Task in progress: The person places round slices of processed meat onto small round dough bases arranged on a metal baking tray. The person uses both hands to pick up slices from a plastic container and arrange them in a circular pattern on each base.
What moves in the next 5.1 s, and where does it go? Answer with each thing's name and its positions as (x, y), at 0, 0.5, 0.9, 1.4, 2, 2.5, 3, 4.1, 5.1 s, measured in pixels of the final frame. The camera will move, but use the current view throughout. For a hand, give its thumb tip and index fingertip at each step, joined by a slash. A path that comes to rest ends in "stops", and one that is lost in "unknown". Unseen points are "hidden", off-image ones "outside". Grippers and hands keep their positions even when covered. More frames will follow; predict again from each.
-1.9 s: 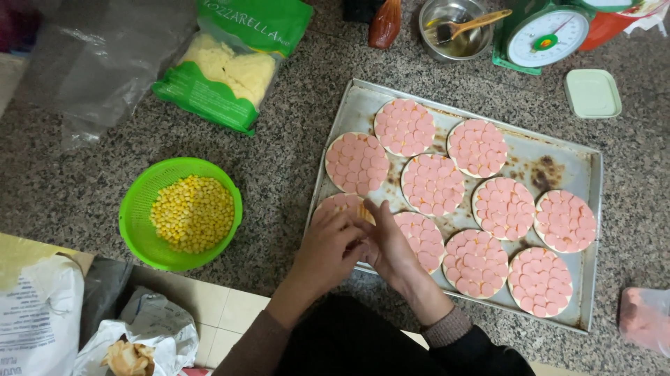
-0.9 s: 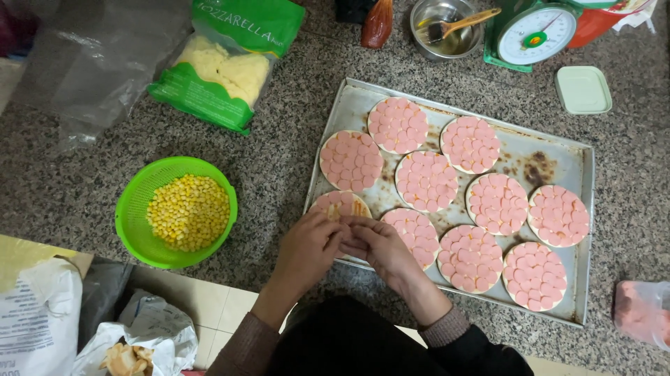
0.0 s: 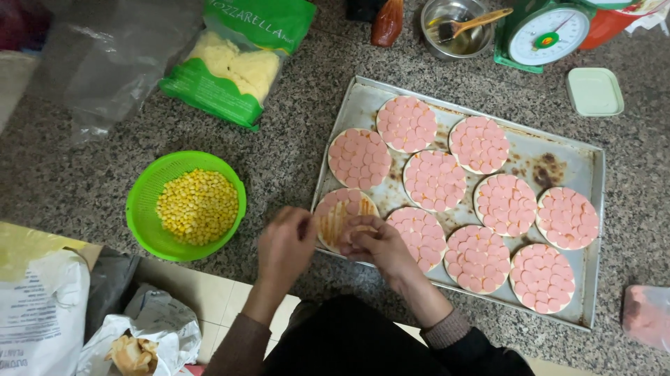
left hand: (318, 222)/(312, 223) (321, 221)/(311, 226) (321, 217)/(316, 224) (343, 233)/(337, 235) (326, 232)/(320, 239) (325, 225)/(315, 236) (355, 248)/(350, 242) (421, 244)/(422, 239) (489, 276)/(487, 270)
right hand: (350, 237)/(347, 224) (353, 241)/(348, 227) (354, 231)/(349, 223) (355, 234)/(345, 219) (361, 242)/(351, 230) (361, 237)/(351, 230) (359, 237)/(351, 229) (633, 298)/(620, 293) (658, 326)/(652, 295)

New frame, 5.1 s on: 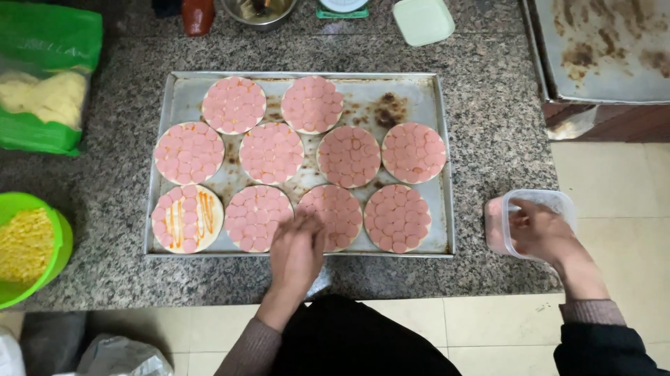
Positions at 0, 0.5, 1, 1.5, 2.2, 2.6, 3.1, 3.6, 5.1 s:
handful of pink meat slices: hidden hidden hidden (533, 218) (383, 112) (192, 179) (164, 221) (186, 228) (200, 215)
left hand: (321, 231)/(322, 225) (387, 224)/(382, 222) (413, 231)/(412, 227) (418, 232)/(416, 226) (274, 120)/(275, 104) (141, 179)/(151, 171) (130, 212)/(132, 206) (157, 247)/(162, 249) (143, 210)/(149, 211)
right hand: (510, 231)/(507, 203) (516, 236)/(518, 235) (527, 242)/(521, 242) (529, 219)/(526, 216) (384, 99)/(377, 97) (183, 170)/(185, 168) (164, 214)/(160, 209) (184, 217)/(187, 212) (194, 209)/(197, 211)

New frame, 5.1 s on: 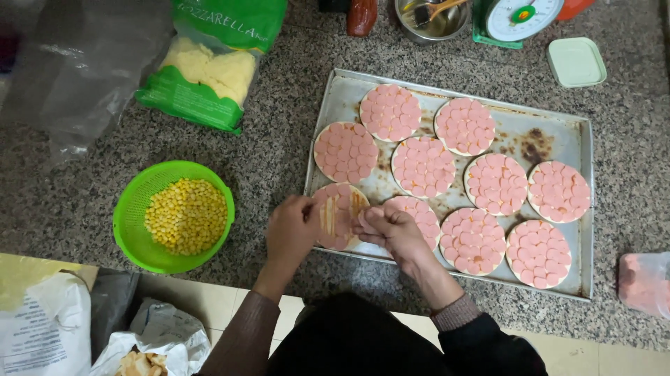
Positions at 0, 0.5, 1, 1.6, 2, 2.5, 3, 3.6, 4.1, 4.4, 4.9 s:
handful of pink meat slices: (367, 220) (374, 220) (368, 223) (368, 232) (368, 224) (366, 223) (358, 233) (364, 231) (355, 241) (356, 238) (358, 237)
left hand: (321, 206)/(318, 206) (331, 201)/(325, 206) (357, 211)/(352, 210) (362, 231)/(360, 225) (326, 216)/(323, 215) (332, 211)/(323, 214) (353, 225)/(349, 222) (333, 230)/(328, 230) (346, 226)/(341, 225) (310, 209)/(307, 213) (321, 206)/(314, 213)
right hand: (366, 214)/(361, 215) (368, 211)/(368, 215) (374, 204)/(362, 215) (361, 209)/(359, 219) (367, 219)/(364, 216) (363, 220)/(361, 219) (357, 218)/(357, 224) (365, 221)/(362, 223) (353, 225)/(346, 225) (355, 225)/(347, 222) (362, 222)/(352, 219)

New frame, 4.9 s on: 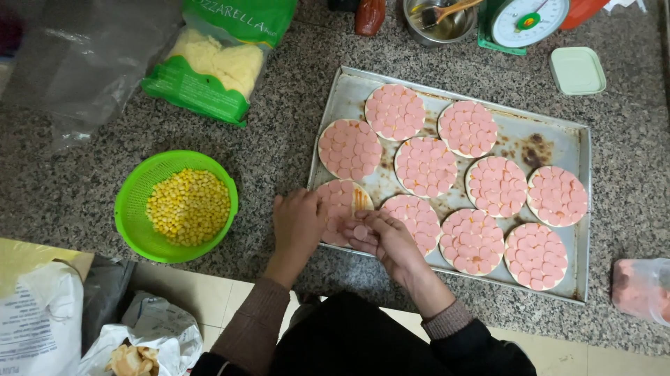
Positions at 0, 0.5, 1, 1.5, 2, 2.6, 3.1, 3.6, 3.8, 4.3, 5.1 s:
handful of pink meat slices: (361, 232) (359, 232) (355, 231) (366, 220) (361, 216) (370, 217) hidden hidden hidden hidden hidden
left hand: (325, 200)/(318, 208) (354, 229)/(352, 221) (352, 237)/(345, 236) (327, 216)/(325, 217) (324, 211)/(316, 219) (364, 204)/(358, 204) (363, 186)/(354, 190) (362, 180)/(351, 189) (366, 194)/(359, 196) (434, 226)/(433, 221) (603, 277)/(603, 270)
right hand: (366, 218)/(355, 214) (359, 216)/(350, 209) (355, 216)/(347, 204) (365, 219)/(364, 214) (362, 221)/(361, 211) (376, 219)/(372, 213) (398, 212)/(391, 211) (403, 213)/(393, 213) (402, 217)/(395, 219) (596, 268)/(582, 262) (660, 310)/(659, 297)

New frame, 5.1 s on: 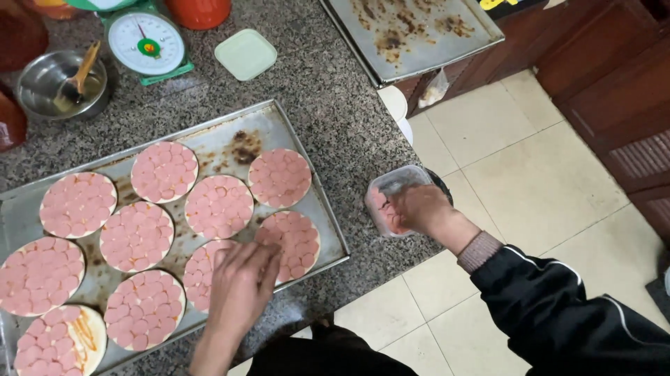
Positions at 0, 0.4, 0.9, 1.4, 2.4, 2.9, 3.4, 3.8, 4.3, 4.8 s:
handful of pink meat slices: hidden hidden (400, 197) (386, 200) (96, 340) (109, 325) (78, 332) (93, 325) (98, 325) (104, 324)
left hand: (278, 259)/(280, 250) (274, 265)/(275, 258) (274, 271)/(275, 263) (285, 271)/(287, 262) outside/(7, 369) (73, 324)/(77, 331) (84, 313)/(83, 316) (77, 316)/(76, 320) (73, 342)/(83, 327) (48, 357)/(55, 359)
right hand: (405, 220)/(404, 207) (388, 221)/(388, 214) (393, 203)/(383, 197) (376, 202)/(368, 198) (81, 349)/(92, 347) (100, 334)/(107, 325) (64, 335)/(74, 328) (84, 323)/(91, 321) (87, 321)/(96, 321) (94, 324)/(104, 320)

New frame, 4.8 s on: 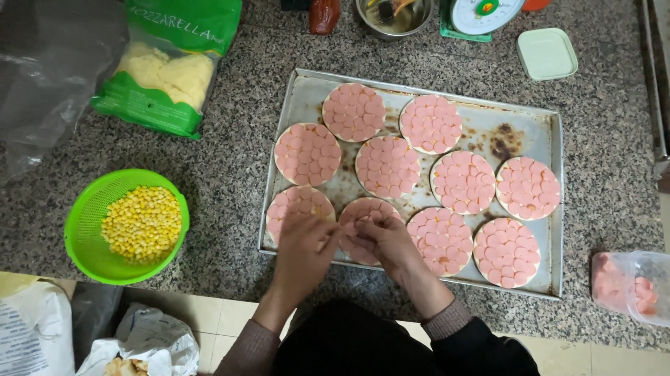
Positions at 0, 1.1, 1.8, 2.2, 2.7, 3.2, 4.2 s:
handful of pink meat slices: (361, 226) (359, 227) (368, 225) (363, 228) (356, 232) (350, 241) (343, 238)
left hand: (345, 232)/(341, 234) (343, 219)/(332, 225) (332, 236)/(326, 240) (324, 229)/(315, 231) (332, 229)/(324, 236) (307, 239)/(304, 239) (326, 234)/(319, 233)
right hand: (355, 221)/(362, 222) (358, 217)/(363, 223) (358, 223)/(365, 228) (357, 228)/(363, 232) (349, 234)/(355, 238) (348, 228)/(346, 238) (350, 224)/(344, 232)

